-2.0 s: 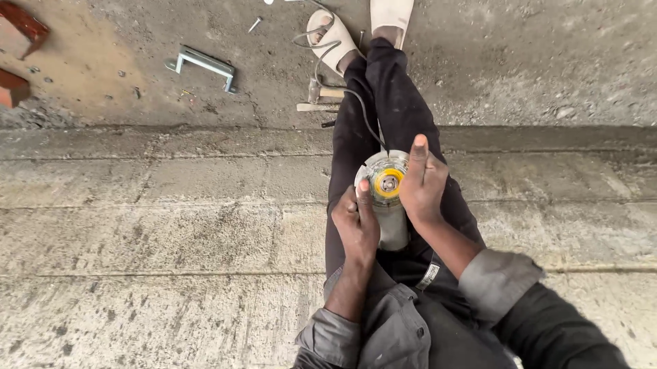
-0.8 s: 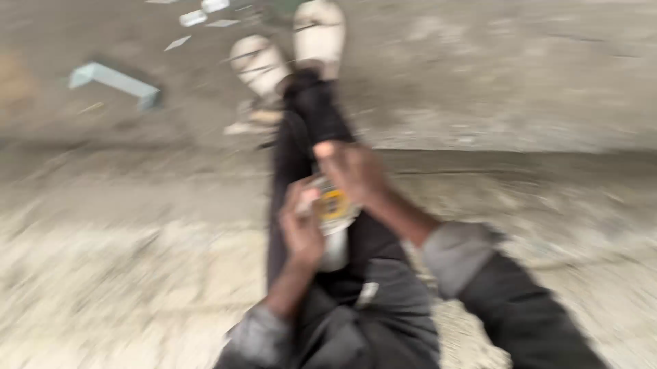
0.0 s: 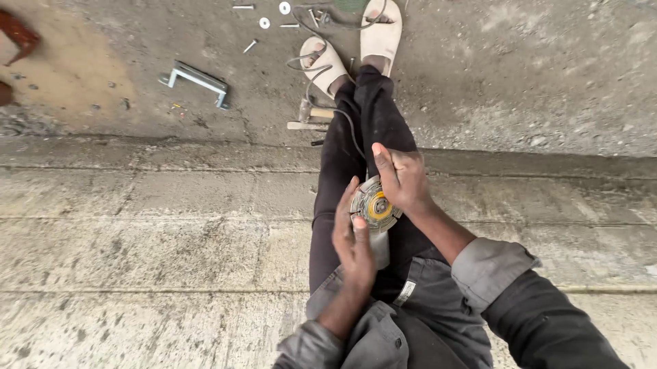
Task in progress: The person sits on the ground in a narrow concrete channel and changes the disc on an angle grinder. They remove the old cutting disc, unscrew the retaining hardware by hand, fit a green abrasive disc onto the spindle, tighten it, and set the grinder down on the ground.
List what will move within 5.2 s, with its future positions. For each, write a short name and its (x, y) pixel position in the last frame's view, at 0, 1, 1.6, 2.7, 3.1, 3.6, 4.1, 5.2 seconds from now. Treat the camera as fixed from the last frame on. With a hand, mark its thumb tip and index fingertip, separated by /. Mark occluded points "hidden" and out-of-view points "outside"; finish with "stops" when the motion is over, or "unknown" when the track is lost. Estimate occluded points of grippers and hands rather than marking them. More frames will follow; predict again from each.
white angle grinder: (378, 238) (380, 228) (380, 220) (398, 226) (395, 222) (387, 231) (389, 240) outside
segmented cutting disc with yellow centre: (378, 205) (370, 195) (369, 185) (382, 190) (381, 184) (381, 191) (385, 200) outside
metal retaining nut: (381, 206) (371, 196) (369, 186) (383, 191) (382, 185) (382, 192) (387, 201) hidden
left hand: (357, 212)/(360, 186) (343, 188)/(353, 176) (342, 171)/(347, 163) (367, 169)/(369, 160) (365, 165)/(370, 163) (347, 174)/(376, 168) (346, 193)/(393, 193) outside
right hand: (375, 150)/(386, 172) (375, 142)/(384, 167) (385, 144)/(384, 171) (404, 148)/(398, 174) (405, 144)/(400, 167) (404, 156)/(404, 183) (399, 170)/(411, 200) outside

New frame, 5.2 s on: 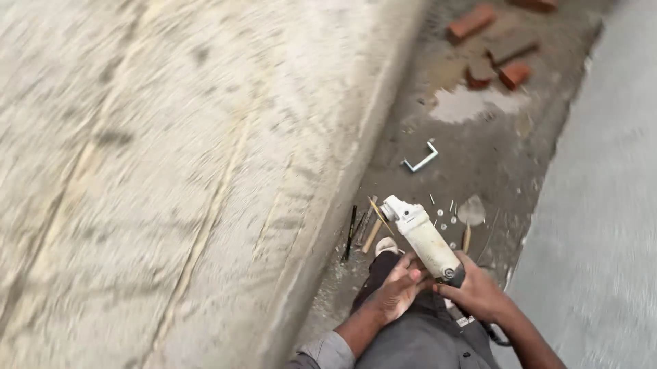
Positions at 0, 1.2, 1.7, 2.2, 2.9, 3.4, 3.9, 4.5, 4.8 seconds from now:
white angle grinder: (425, 242) (395, 254) (390, 243) (361, 249) (392, 254) (387, 269) (388, 238) (407, 247) (384, 260)
segmented cutting disc with yellow centre: (381, 216) (380, 266) (360, 249) (329, 258) (367, 267) (350, 272) hidden hidden hidden
left hand: (414, 266)/(426, 251) (404, 233)/(415, 236) (411, 236)/(415, 234) (383, 248)/(373, 235) (404, 260)/(390, 244) (374, 270)/(372, 251) (401, 236)/(418, 234) (414, 237)/(432, 239) (407, 268)/(393, 252)
right hand: (435, 289)/(445, 257) (409, 265)/(413, 270) (425, 267)/(423, 258) (390, 280)/(365, 247) (430, 282)/(406, 253) (424, 293)/(417, 277) (410, 259)/(422, 257) (421, 257)/(431, 263) (416, 283)/(389, 256)

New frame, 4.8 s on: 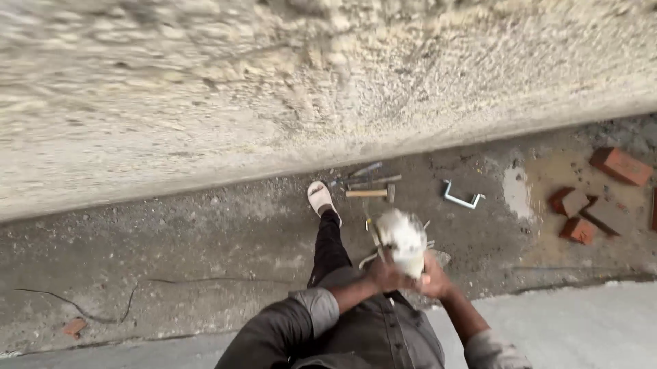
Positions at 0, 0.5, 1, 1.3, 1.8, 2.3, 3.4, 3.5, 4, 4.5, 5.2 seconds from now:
white angle grinder: (407, 249) (390, 225) (399, 254) (410, 234) (390, 259) (399, 266) (391, 230) (400, 256) (385, 266) (404, 249) (395, 256)
segmented cutting disc with yellow centre: hidden hidden (384, 230) (387, 192) (371, 240) (381, 239) (366, 193) (376, 218) (366, 247) (382, 206) (389, 237)
metal retaining nut: hidden hidden hidden hidden hidden hidden hidden hidden hidden (380, 206) (390, 237)
left hand: (423, 281)/(419, 255) (407, 245)/(408, 261) (413, 265)/(414, 275) (420, 255)/(415, 249) (406, 260)/(405, 279) (416, 285)/(415, 292) (407, 258)/(404, 257) (417, 273)/(411, 246) (402, 273)/(401, 289) (426, 282)/(410, 257) (399, 255)/(395, 244)
right hand: (404, 289)/(409, 250) (393, 257)/(389, 265) (399, 279)/(394, 286) (397, 269)/(397, 266) (392, 277)/(388, 287) (400, 299)/(395, 307) (389, 277)/(385, 278) (393, 290)/(388, 279) (390, 288)/(386, 299) (402, 299)/(391, 299) (388, 272)/(394, 247)

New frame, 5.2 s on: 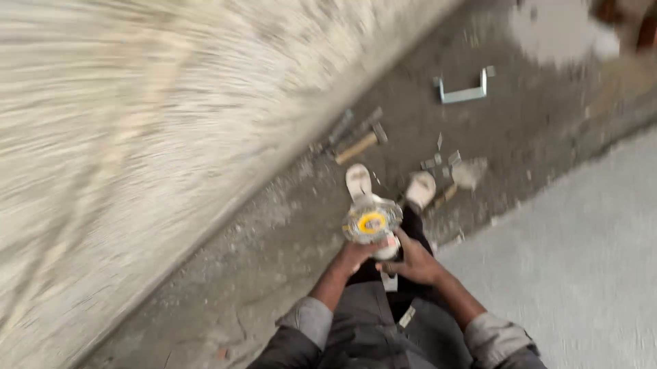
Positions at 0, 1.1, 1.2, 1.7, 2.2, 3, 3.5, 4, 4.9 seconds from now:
white angle grinder: (384, 244) (379, 277) (379, 279) (377, 265) (375, 258) (378, 268) (380, 274) (380, 262) (375, 270)
segmented cutting disc with yellow centre: (372, 221) (395, 250) (392, 252) (392, 246) (393, 236) (393, 241) (391, 253) (388, 246) (393, 241)
metal retaining nut: (373, 221) (392, 253) (389, 257) (391, 250) (394, 239) (392, 246) (390, 257) (391, 246) (382, 250)
left hand: (385, 244)/(384, 225) (393, 281)/(394, 259) (393, 282)/(393, 257) (392, 274)/(388, 245) (389, 272)/(378, 235) (381, 263)/(383, 235) (381, 269)/(387, 238) (385, 258)/(384, 227) (372, 256)/(371, 235)
right hand: (377, 268)/(385, 228) (409, 229)/(411, 223) (410, 227)/(414, 219) (404, 225)/(405, 221) (416, 221)/(407, 218) (403, 222)/(402, 221) (405, 235)/(403, 236) (417, 229)/(410, 253) (400, 224)/(399, 228)

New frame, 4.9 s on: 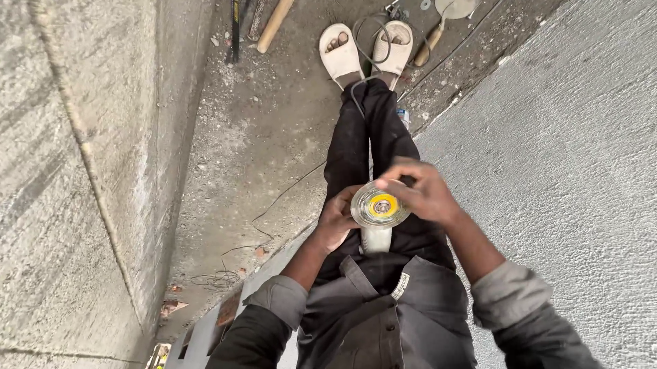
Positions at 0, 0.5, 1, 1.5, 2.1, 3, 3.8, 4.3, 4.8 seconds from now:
right hand: (385, 180)/(387, 184) (384, 186)/(387, 187) (408, 200)/(406, 199) (387, 198)/(391, 188) (377, 218)/(382, 198) stops

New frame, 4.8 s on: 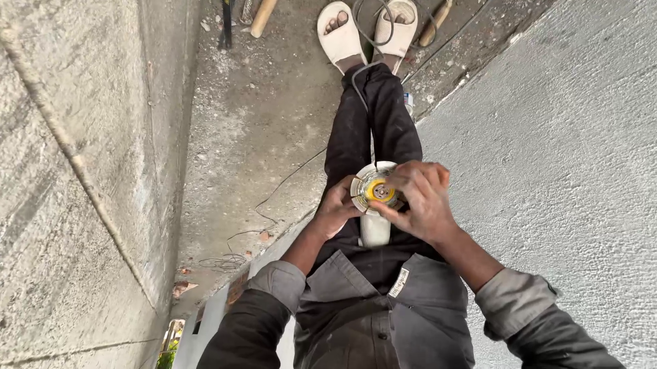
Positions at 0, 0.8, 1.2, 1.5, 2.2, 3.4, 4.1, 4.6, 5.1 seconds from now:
white angle grinder: (375, 223) (376, 223) (377, 219) (374, 203) (372, 209) (328, 215) (301, 201) (290, 155) (277, 101)
segmented cutting disc with yellow centre: (379, 190) (373, 191) (398, 181) (461, 110) (361, 56) (318, 16) stops
metal retaining nut: (381, 191) (376, 192) hidden hidden hidden hidden (359, 10) stops
green abrasive disc: hidden hidden hidden hidden hidden hidden (390, 50) (364, 52) (397, 60)
left hand: (368, 211)/(366, 182) (365, 212)/(365, 177) (370, 209)/(370, 179) (383, 210)/(373, 169) (386, 213)/(376, 179) (314, 195)/(335, 189) (271, 174)/(310, 171) unknown
right hand: (379, 202)/(386, 187) (383, 205)/(379, 201) (434, 175)/(437, 174) (492, 124)/(495, 122) (379, 87)/(376, 80) (393, 147)/(392, 145) (388, 107)/(389, 114) (363, 68)/(378, 39) (385, 71)/(390, 71)

